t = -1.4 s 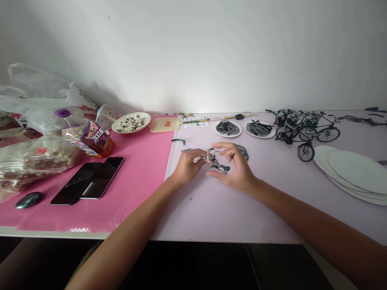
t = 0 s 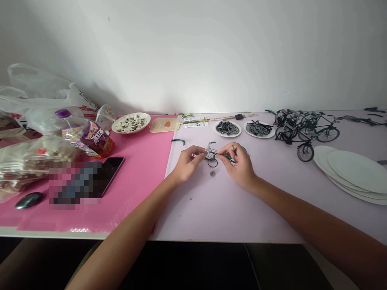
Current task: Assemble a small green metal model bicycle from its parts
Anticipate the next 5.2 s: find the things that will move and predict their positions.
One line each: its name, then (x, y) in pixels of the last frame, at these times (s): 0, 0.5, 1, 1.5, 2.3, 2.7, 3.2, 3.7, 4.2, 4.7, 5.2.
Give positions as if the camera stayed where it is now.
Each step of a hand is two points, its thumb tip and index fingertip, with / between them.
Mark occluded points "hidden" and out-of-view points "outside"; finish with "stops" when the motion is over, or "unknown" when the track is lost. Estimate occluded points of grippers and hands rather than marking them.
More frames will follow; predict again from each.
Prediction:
green model bicycle frame: (209, 155) (210, 156) (210, 157) (210, 157) (210, 157) (209, 158) (209, 158) (208, 157) (207, 153) (203, 148) (196, 146)
small black screwdriver: (228, 156) (227, 158) (227, 159) (227, 159) (226, 159) (226, 159) (226, 159) (226, 158) (225, 152) (221, 141) (215, 132)
left hand: (206, 153)/(206, 156) (215, 156)/(205, 156) (214, 158)/(203, 156) (215, 157)/(204, 156) (212, 156)/(203, 168) (211, 156)/(204, 168) (210, 155)/(204, 168) (205, 148)/(201, 164) (194, 141)/(205, 161) (201, 152)/(198, 152) (199, 151)/(195, 152)
right hand: (219, 155)/(233, 160) (218, 157)/(229, 162) (218, 157)/(229, 163) (218, 157)/(230, 163) (218, 160)/(227, 165) (218, 160)/(225, 164) (218, 160)/(226, 164) (217, 159)/(225, 163) (220, 153)/(235, 158) (215, 144)/(231, 145) (203, 137)/(216, 139)

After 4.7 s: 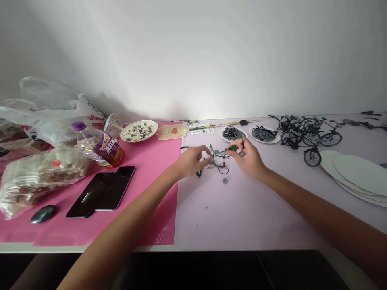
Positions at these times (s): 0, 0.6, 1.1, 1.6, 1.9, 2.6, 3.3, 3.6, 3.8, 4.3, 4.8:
green model bicycle frame: (214, 155) (207, 153) (194, 150) (191, 150) (192, 150) (194, 150) (196, 150) (198, 150) (198, 150) (200, 151) (202, 152)
small black screwdriver: (232, 148) (225, 139) (228, 154) (233, 150) (235, 150) (222, 158) hidden hidden hidden hidden hidden
green curved model mudguard: hidden (217, 165) (217, 165) (217, 165) (217, 165) (215, 163) (217, 154) (214, 158) (213, 158) (213, 164) (213, 160)
small black ring-shaped part: (224, 169) (224, 169) (224, 169) (225, 168) (231, 164) hidden hidden (228, 162) stops
left hand: (214, 159)/(209, 159) (212, 159)/(206, 159) (202, 155)/(196, 154) (201, 154)/(195, 154) (201, 154)/(196, 153) (204, 157)/(198, 153) (209, 158)/(201, 153) (210, 161)/(204, 155) (209, 161)/(204, 155) (210, 163)/(206, 155) (213, 164)/(209, 156)
right hand: (226, 151)/(242, 152) (214, 145)/(227, 146) (225, 167)/(231, 162) (223, 165)/(235, 159) (228, 159)/(240, 157) (218, 163)/(224, 164) (219, 156)/(236, 159) (214, 160)/(231, 163) (213, 162)/(228, 163) (211, 166)/(224, 170) (214, 161)/(228, 168)

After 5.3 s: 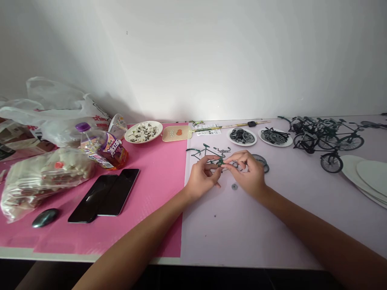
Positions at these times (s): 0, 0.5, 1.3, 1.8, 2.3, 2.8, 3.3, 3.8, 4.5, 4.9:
green model bicycle frame: (212, 155) (213, 155) (200, 150) (201, 150) (203, 151) (205, 152) (207, 153) (214, 160) (214, 165) (214, 166)
small black screwdriver: hidden hidden (230, 165) (230, 164) (229, 162) (228, 161) (227, 159) (236, 159) stops
green curved model mudguard: (221, 164) (221, 163) (206, 159) hidden hidden hidden hidden hidden hidden (219, 166)
left hand: (224, 169)/(219, 160) (225, 169)/(220, 159) (209, 156)/(203, 152) (209, 158)/(204, 154) (209, 160)/(206, 154) (209, 161)/(207, 155) (208, 162)/(211, 157) (216, 169)/(218, 161) (218, 169)/(219, 164) (222, 170)/(220, 165)
right hand: (226, 163)/(231, 167) (226, 163)/(243, 171) (225, 170)/(232, 172) (226, 167)/(226, 170) (226, 167)/(225, 172) (224, 170)/(226, 176) (229, 164)/(228, 169) (231, 161)/(233, 167) stops

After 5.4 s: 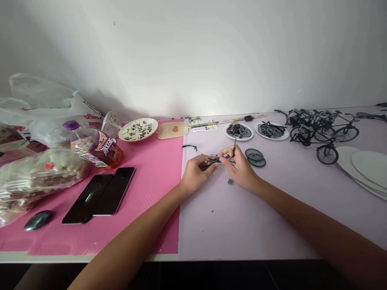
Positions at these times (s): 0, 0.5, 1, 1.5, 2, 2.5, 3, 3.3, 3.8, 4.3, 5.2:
small black screwdriver: (234, 149) (235, 150) (236, 150) (236, 149) (237, 148) (235, 149) (233, 147) (232, 149) (228, 154) stops
right hand: (222, 158)/(230, 158) (220, 157)/(231, 156) (220, 157)/(231, 156) (220, 158)/(231, 156) (220, 157)/(232, 156) (219, 158)/(231, 157) (232, 147)/(228, 151) (231, 149)/(223, 149) (229, 151)/(223, 155) stops

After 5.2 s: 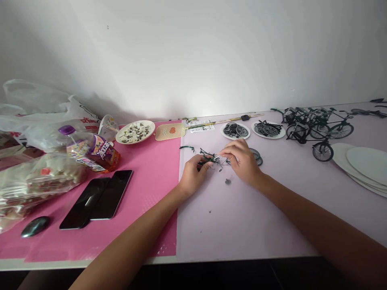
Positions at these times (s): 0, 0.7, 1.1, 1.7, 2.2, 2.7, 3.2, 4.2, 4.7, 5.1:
green model bicycle frame: (209, 157) (209, 157) (209, 157) (205, 152) stops
green curved model mudguard: (213, 160) (213, 160) (212, 162) (208, 160) stops
left hand: (211, 162)/(212, 161) (211, 162)/(212, 162) (211, 164)/(213, 162) (204, 161)/(211, 157) (201, 161)/(209, 156) stops
right hand: (226, 152)/(220, 156) (223, 153)/(221, 157) (220, 157)/(231, 165) (219, 160)/(226, 164) (219, 161)/(222, 162) (217, 162)/(224, 165) (217, 160)/(227, 167) (217, 161)/(220, 164) (217, 159)/(223, 166) (217, 159)/(226, 169)

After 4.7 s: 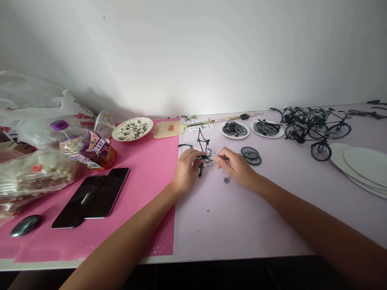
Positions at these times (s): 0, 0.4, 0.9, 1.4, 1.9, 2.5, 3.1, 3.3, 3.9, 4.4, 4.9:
green model bicycle frame: (204, 148) (205, 149) (205, 152) (205, 152) (203, 150) (204, 151) (205, 154) (205, 155) (206, 157) (207, 163) (204, 156)
small black screwdriver: (223, 158) (224, 159) (223, 151) (227, 146) (231, 151) (236, 150) (235, 151) (235, 150) (240, 149) (240, 151) (238, 140)
green curved model mudguard: (204, 157) (205, 158) (207, 155) (208, 152) (212, 156) (216, 159) (216, 160) (216, 160) (220, 162) (217, 166) (211, 159)
left hand: (199, 159)/(207, 155) (198, 160)/(207, 155) (207, 156)/(206, 154) (207, 155)/(205, 157) (210, 162)/(216, 155) (213, 167)/(212, 154) (199, 153)/(191, 142) (198, 157)/(203, 149) (202, 167)/(211, 159) (207, 171)/(219, 168) (217, 164)/(214, 165)
right hand: (215, 158)/(222, 164) (216, 157)/(225, 167) (224, 149)/(225, 162) (231, 147)/(234, 160) (216, 158)/(232, 163) (220, 154)/(232, 160) (221, 155)/(232, 158) (221, 155)/(232, 158) (224, 154)/(236, 159) (224, 154)/(233, 160) (234, 147)/(235, 148)

